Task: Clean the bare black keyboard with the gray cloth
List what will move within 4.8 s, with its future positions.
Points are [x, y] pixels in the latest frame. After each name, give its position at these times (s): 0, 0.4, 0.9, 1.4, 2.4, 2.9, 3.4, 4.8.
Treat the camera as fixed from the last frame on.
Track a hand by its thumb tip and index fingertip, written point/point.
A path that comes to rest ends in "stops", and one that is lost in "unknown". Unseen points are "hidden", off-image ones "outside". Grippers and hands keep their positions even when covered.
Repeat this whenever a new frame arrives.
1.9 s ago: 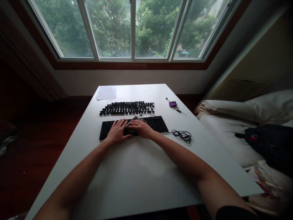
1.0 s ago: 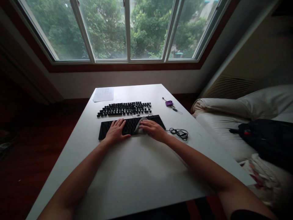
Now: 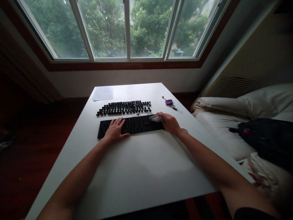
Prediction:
gray cloth: [156, 119] [133, 124] [167, 120] [143, 124] [126, 130] [124, 128] [131, 125] [122, 127]
right hand: [164, 121]/[157, 114] [141, 126]/[134, 126] [173, 121]/[166, 120] [152, 125]/[145, 121] [131, 133]/[127, 133] [127, 135]/[122, 131] [131, 123]/[130, 124] [125, 130]/[124, 127]

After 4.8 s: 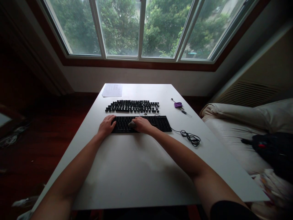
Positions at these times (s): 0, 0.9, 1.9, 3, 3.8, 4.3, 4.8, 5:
gray cloth: [132, 125] [129, 124] [130, 125] [124, 123] [120, 123] [118, 127] [116, 125] [115, 125]
right hand: [134, 128]/[133, 125] [131, 127]/[130, 125] [129, 129]/[128, 128] [125, 126]/[125, 124] [122, 126]/[121, 125] [120, 129]/[119, 128] [120, 125]/[117, 125] [119, 127]/[115, 126]

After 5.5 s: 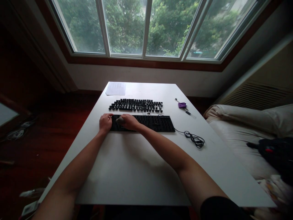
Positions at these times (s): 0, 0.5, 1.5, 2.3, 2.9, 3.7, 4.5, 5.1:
gray cloth: [119, 121] [118, 126] [114, 127] [113, 131] [149, 116] [155, 125] [146, 125] [148, 121]
left hand: [111, 117]/[114, 115] [111, 118]/[113, 116] [111, 118]/[113, 116] [111, 118]/[114, 116] [116, 118]/[115, 115] [130, 130]/[130, 119] stops
right hand: [121, 123]/[121, 122] [121, 127]/[119, 127] [117, 127]/[116, 127] [113, 130]/[112, 130] [148, 119]/[148, 116] [156, 128]/[156, 128] [151, 126]/[147, 127] [152, 122]/[148, 123]

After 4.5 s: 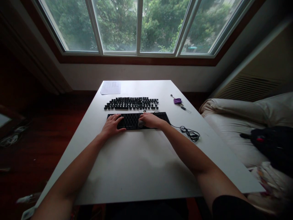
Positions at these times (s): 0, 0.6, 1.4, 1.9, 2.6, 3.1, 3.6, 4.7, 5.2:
gray cloth: [141, 123] [143, 118] [144, 118] [142, 130] [150, 118] [159, 123] [156, 115] [146, 113] [156, 113]
right hand: [145, 123]/[142, 124] [147, 119]/[142, 120] [148, 120]/[142, 121] [146, 128]/[141, 131] [154, 118]/[148, 117] [164, 123]/[158, 125] [161, 116]/[154, 116] [149, 115]/[144, 114] [161, 115]/[156, 114]

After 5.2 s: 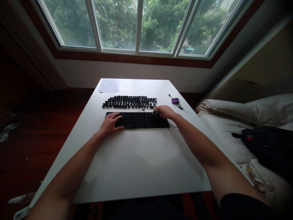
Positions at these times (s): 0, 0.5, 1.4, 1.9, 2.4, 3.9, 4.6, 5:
gray cloth: [156, 112] [166, 113] [178, 108] [176, 98] [175, 101] stops
black keycap: [156, 107] [156, 107] [156, 107] [156, 107] [156, 107] [160, 104] [172, 115] [169, 119]
right hand: [160, 114]/[156, 113] [168, 115]/[164, 114] [181, 104]/[182, 103] [184, 97]/[184, 97] [175, 102]/[174, 103] [160, 105]/[160, 104] [173, 118]/[171, 115] [170, 120]/[167, 118]

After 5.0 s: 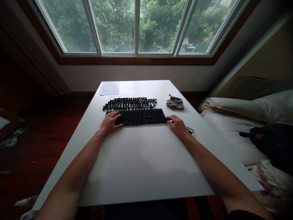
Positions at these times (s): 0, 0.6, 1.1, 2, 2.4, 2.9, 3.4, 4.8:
black keycap: [154, 105] [154, 105] [154, 105] [154, 105] [154, 105] [154, 105] [154, 105] [163, 108]
right hand: [168, 121]/[165, 119] [167, 122]/[164, 119] [164, 123]/[162, 121] [164, 122]/[162, 121] [164, 122]/[162, 121] [164, 122]/[161, 121] [164, 122]/[162, 120] [163, 108]/[165, 110]

